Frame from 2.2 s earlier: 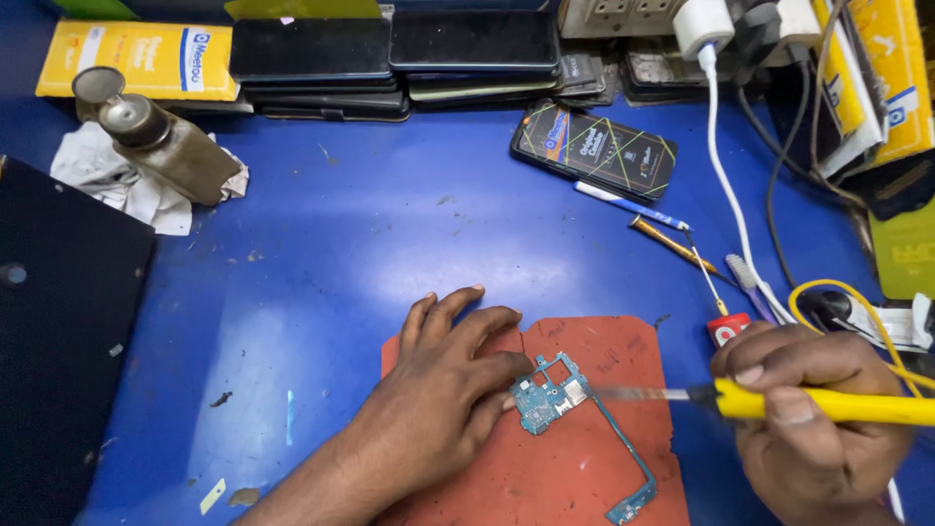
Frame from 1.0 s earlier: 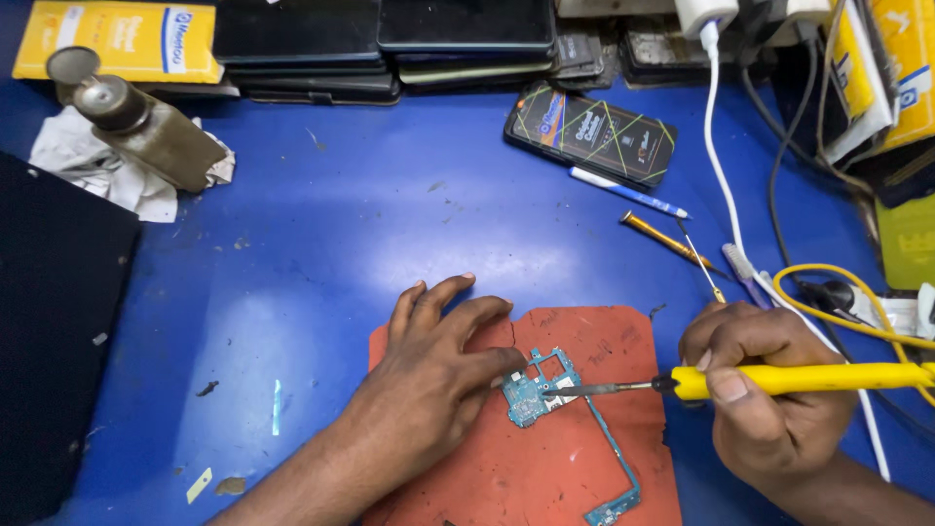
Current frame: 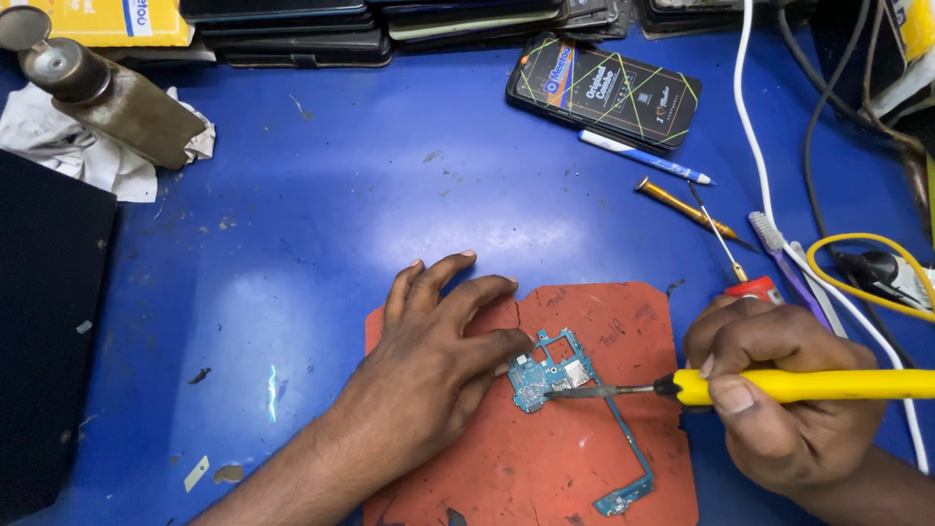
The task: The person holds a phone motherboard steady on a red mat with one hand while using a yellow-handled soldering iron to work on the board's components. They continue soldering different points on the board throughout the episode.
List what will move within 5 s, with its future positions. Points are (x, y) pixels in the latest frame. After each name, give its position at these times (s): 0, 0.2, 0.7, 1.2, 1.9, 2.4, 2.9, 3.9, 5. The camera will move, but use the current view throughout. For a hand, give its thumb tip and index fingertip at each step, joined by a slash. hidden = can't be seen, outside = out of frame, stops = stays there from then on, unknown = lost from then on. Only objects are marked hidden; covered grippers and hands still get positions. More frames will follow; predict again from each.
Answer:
right hand: (722, 378)/(723, 365) (715, 378)/(717, 365) (702, 366)/(702, 360) (694, 365)/(696, 363) (695, 360)/(700, 355) (689, 361)/(694, 359) (681, 364)/(686, 362) (675, 368)/(675, 365) (686, 360)/(692, 358)

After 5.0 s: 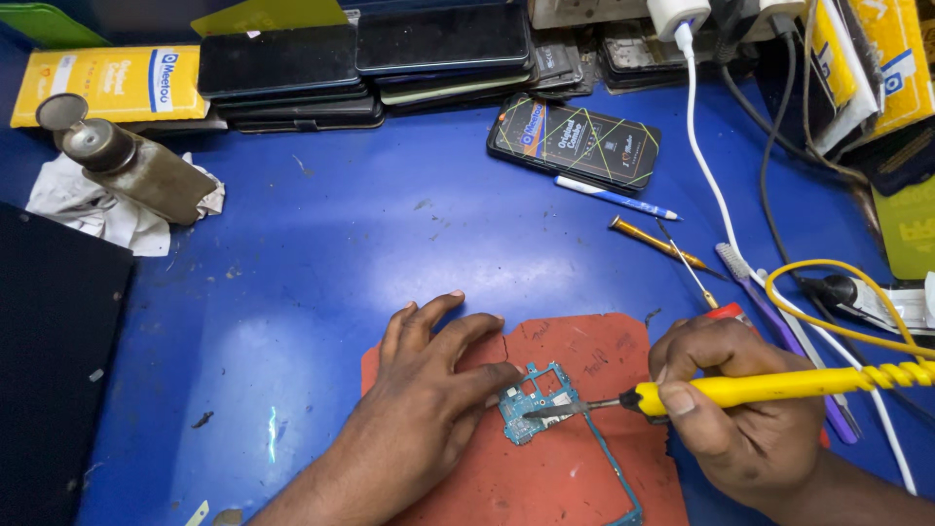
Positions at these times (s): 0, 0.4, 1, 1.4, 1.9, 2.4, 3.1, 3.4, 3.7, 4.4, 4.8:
right hand: (667, 384)/(674, 383) (675, 379)/(683, 381) (676, 373)/(685, 375) (679, 370)/(689, 372) (672, 379)/(679, 377) (673, 373)/(681, 375) (668, 376)/(676, 374) (662, 382)/(673, 374) (662, 385)/(685, 369) (666, 376)/(694, 364) (659, 382)/(685, 371)

